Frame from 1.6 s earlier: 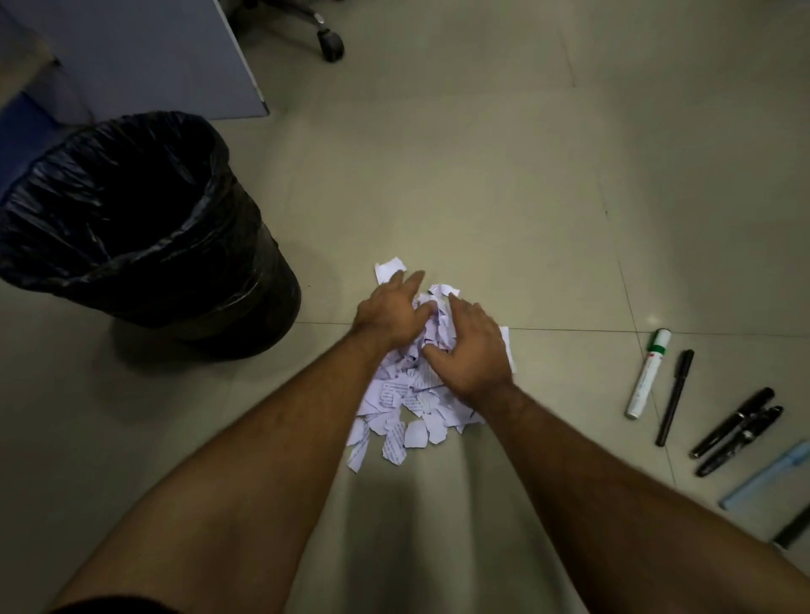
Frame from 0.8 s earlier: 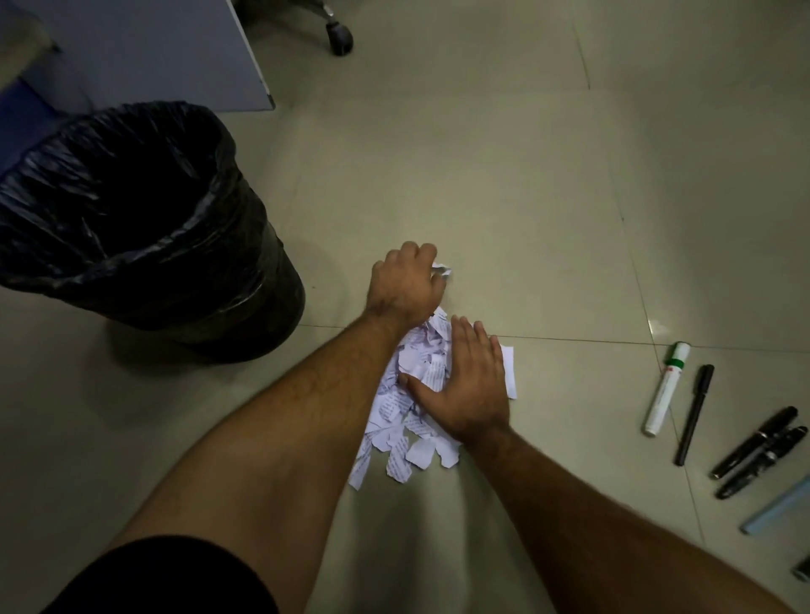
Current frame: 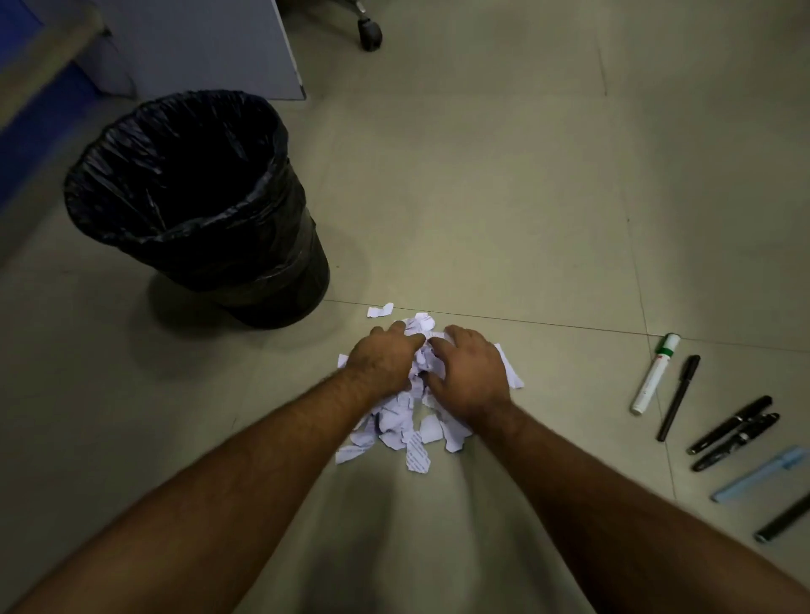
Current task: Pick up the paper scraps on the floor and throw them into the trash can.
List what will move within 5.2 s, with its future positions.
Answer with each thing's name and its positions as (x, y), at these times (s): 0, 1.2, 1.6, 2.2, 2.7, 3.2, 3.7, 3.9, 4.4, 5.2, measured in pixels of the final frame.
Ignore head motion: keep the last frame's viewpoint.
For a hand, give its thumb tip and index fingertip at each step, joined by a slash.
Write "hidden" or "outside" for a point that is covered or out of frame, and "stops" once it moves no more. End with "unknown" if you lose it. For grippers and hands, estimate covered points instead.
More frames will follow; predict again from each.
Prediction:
bunch of white paper scraps: (424, 370) (205, 111) (209, 208) stops
left hand: (414, 381)/(416, 336) (141, 72)/(155, 80) (185, 167)/(159, 129) (385, 291)/(389, 258) (418, 328)/(407, 298) (397, 328)/(398, 303) (433, 279)/(427, 250) (451, 299)/(448, 268) (414, 357)/(401, 325) (423, 473)/(397, 381)
right hand: (430, 371)/(437, 353) (190, 67)/(197, 92) (199, 134)/(209, 101) (439, 245)/(440, 232) (427, 296)/(449, 256) (438, 322)/(446, 296) (458, 323)/(478, 296) (459, 322)/(478, 297) (453, 326)/(455, 313) (456, 470)/(475, 413)

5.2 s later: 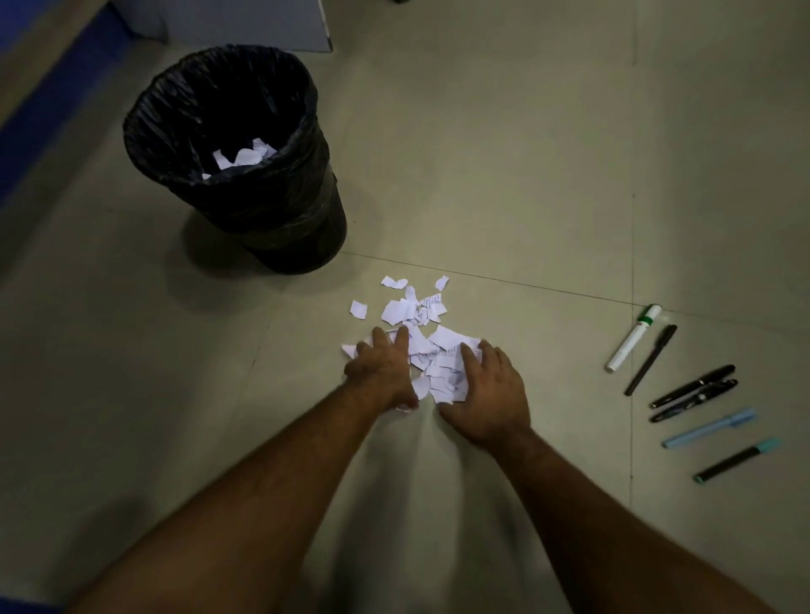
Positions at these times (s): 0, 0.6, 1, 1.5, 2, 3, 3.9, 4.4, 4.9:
bunch of white paper scraps: (437, 367) (431, 364) (429, 338) (347, 160) (237, 132) hidden hidden hidden hidden
bunch of white paper scraps: hidden hidden hidden (421, 335) (421, 335) (421, 335) (430, 350) (420, 347) (433, 351)
left hand: (416, 404)/(400, 327) (419, 369)/(415, 359) (395, 338)/(404, 328) (286, 149)/(299, 149) (203, 117)/(208, 139) (377, 295)/(373, 281) (417, 403)/(415, 315) (404, 360)/(390, 292) (431, 392)/(421, 319)
right hand: (444, 403)/(467, 360) (442, 374)/(440, 369) (442, 333)/(444, 350) (336, 154)/(350, 185) (206, 112)/(234, 90) (416, 279)/(439, 240) (422, 396)/(446, 322) (421, 372)/(436, 305) (433, 372)/(439, 302)

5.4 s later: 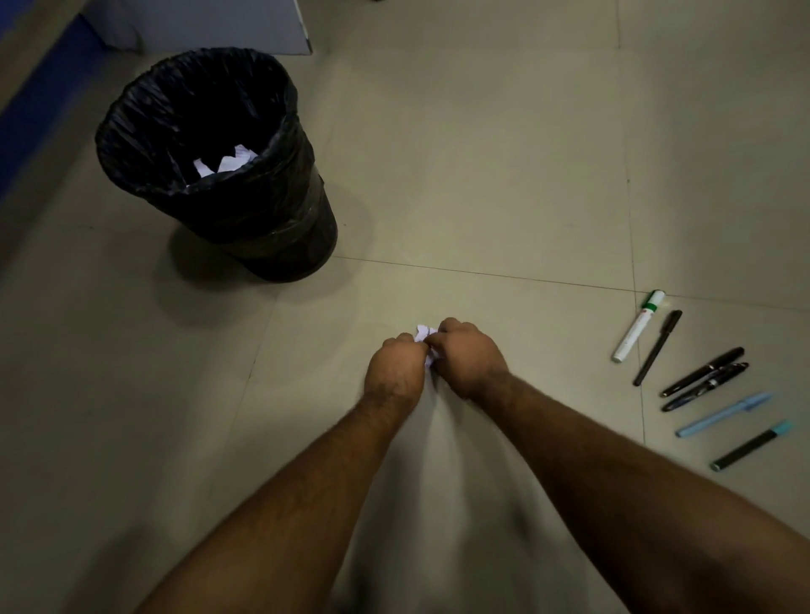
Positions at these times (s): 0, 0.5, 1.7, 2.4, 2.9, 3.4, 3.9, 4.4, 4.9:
bunch of white paper scraps: (427, 344) (416, 303) hidden hidden hidden hidden hidden hidden hidden
bunch of white paper scraps: hidden (418, 367) (418, 367) (425, 345) (439, 360) (433, 365) (430, 374) (415, 355) (261, 140)
left hand: (426, 350)/(421, 343) (398, 285)/(396, 289) (255, 94)/(270, 85) (432, 359)/(418, 315) (416, 363)/(410, 342) (416, 391)/(425, 340) (403, 372)/(409, 370) (394, 356)/(392, 351) (228, 146)/(216, 138)
right hand: (434, 353)/(430, 350) (425, 291)/(422, 297) (293, 87)/(280, 76) (441, 367)/(446, 341) (444, 374)/(454, 356) (437, 366)/(440, 356) (450, 370)/(445, 373) (436, 362)/(437, 367) (282, 152)/(287, 149)

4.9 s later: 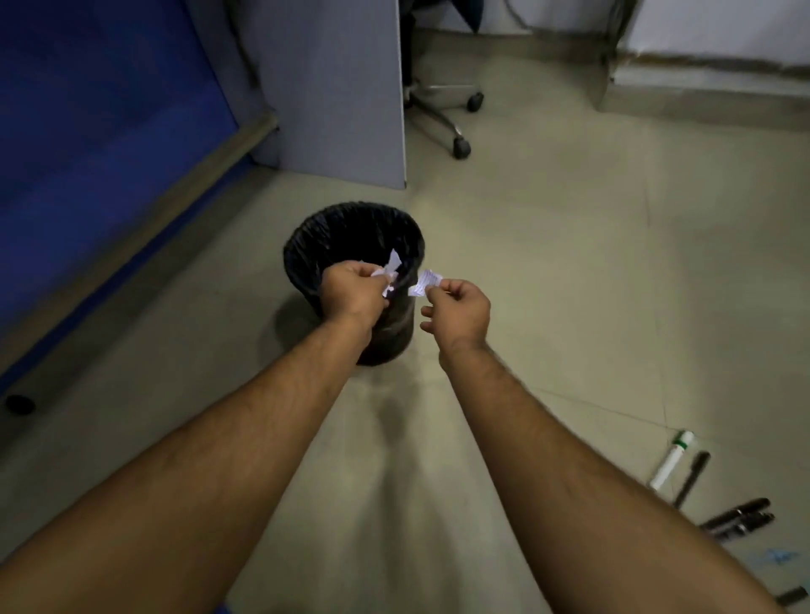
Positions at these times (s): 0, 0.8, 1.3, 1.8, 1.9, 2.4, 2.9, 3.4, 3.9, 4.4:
tiny paper scrap: hidden (486, 456) (486, 456) (487, 455) (486, 452) (488, 457) (485, 455) (473, 436) hidden hidden
left hand: (388, 279)/(386, 276) (411, 294)/(416, 289) (461, 500)/(441, 426) (461, 500)/(440, 424) (461, 500)/(440, 424) (460, 501)/(440, 424) (461, 500)/(440, 423) (456, 459)/(440, 430) (344, 306)/(316, 287) (357, 305)/(337, 294)
right hand: (425, 290)/(429, 289) (443, 290)/(438, 291) (498, 473)/(510, 453) (496, 456)/(492, 458) (496, 455)/(493, 457) (496, 459)/(499, 463) (494, 452)/(494, 458) (477, 436)/(477, 437) (373, 282)/(373, 281) (377, 282)/(383, 269)

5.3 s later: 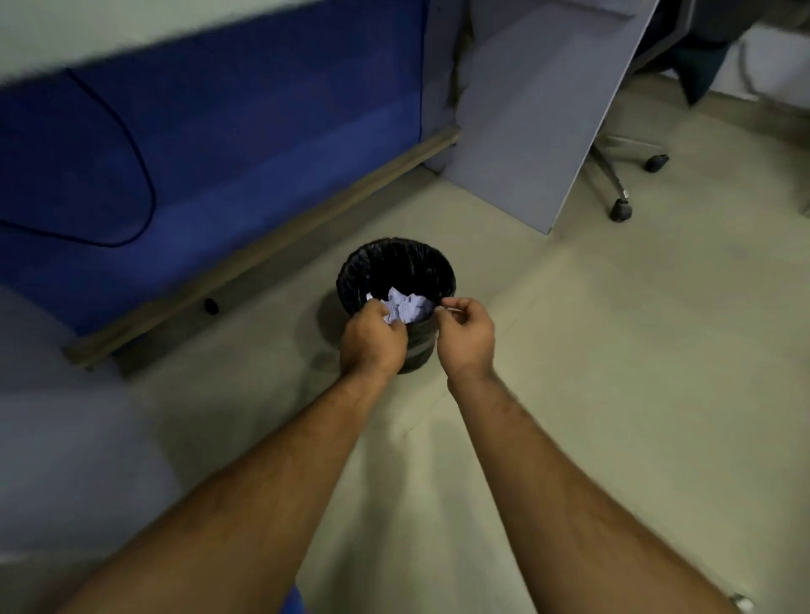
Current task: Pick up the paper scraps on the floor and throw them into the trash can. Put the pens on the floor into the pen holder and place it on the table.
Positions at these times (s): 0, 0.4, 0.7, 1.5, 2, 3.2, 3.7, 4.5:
black lined trash can: (397, 301) (411, 331) (411, 331) (411, 331) (411, 331) (411, 331) hidden hidden
left hand: (394, 320)/(389, 315) outside outside outside outside outside outside outside
right hand: (437, 312)/(439, 305) outside outside outside outside outside outside outside

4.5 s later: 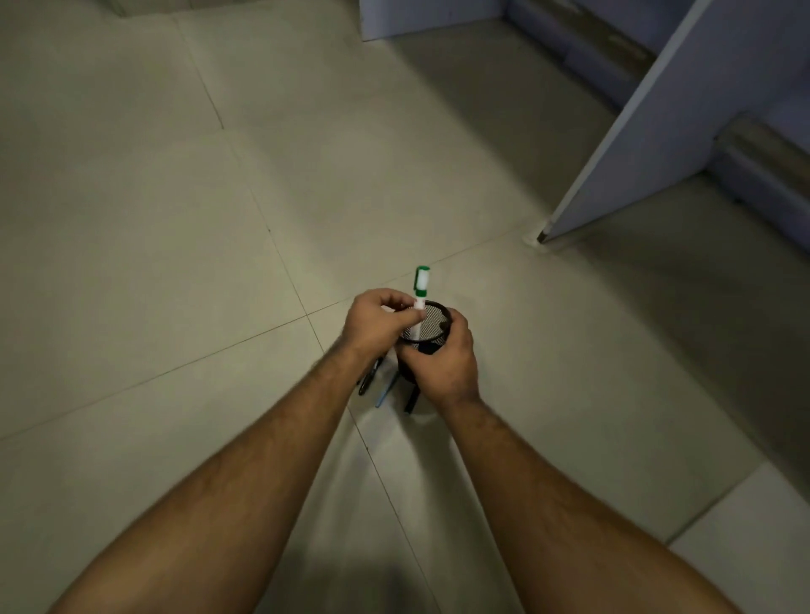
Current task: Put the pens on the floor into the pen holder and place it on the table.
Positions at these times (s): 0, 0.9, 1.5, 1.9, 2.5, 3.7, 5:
black mesh pen holder: (425, 339) (441, 354) (475, 347) (491, 375) (488, 361) (472, 355) (441, 345)
white marker with green cap: (419, 304) (431, 331) (467, 322) (485, 348) (483, 329) (467, 327) (443, 319)
slim black pen: hidden (363, 312) (485, 321) (494, 347) (491, 331) (473, 330) (449, 321)
black pen with teal cap: (413, 399) (413, 399) (413, 399) (436, 379) (471, 338) hidden (431, 323)
light blue pen: (386, 390) (386, 390) (386, 390) (386, 390) hidden (455, 325) (426, 322)
glossy black pen with metal trim: (371, 376) (371, 376) (371, 376) (371, 376) (371, 376) (371, 376) (413, 291)
left hand: (422, 313)/(414, 306) (370, 311)/(365, 313) (423, 315)/(425, 310) (440, 370)/(426, 369) (473, 322)/(466, 317) (453, 330)/(450, 323) (416, 290)/(413, 296)
right hand: (395, 342)/(437, 309) (417, 363)/(454, 325) (452, 351)/(488, 319) (470, 379)/(504, 346) (461, 364)/(497, 332) (444, 358)/(487, 329) (419, 346)/(466, 320)

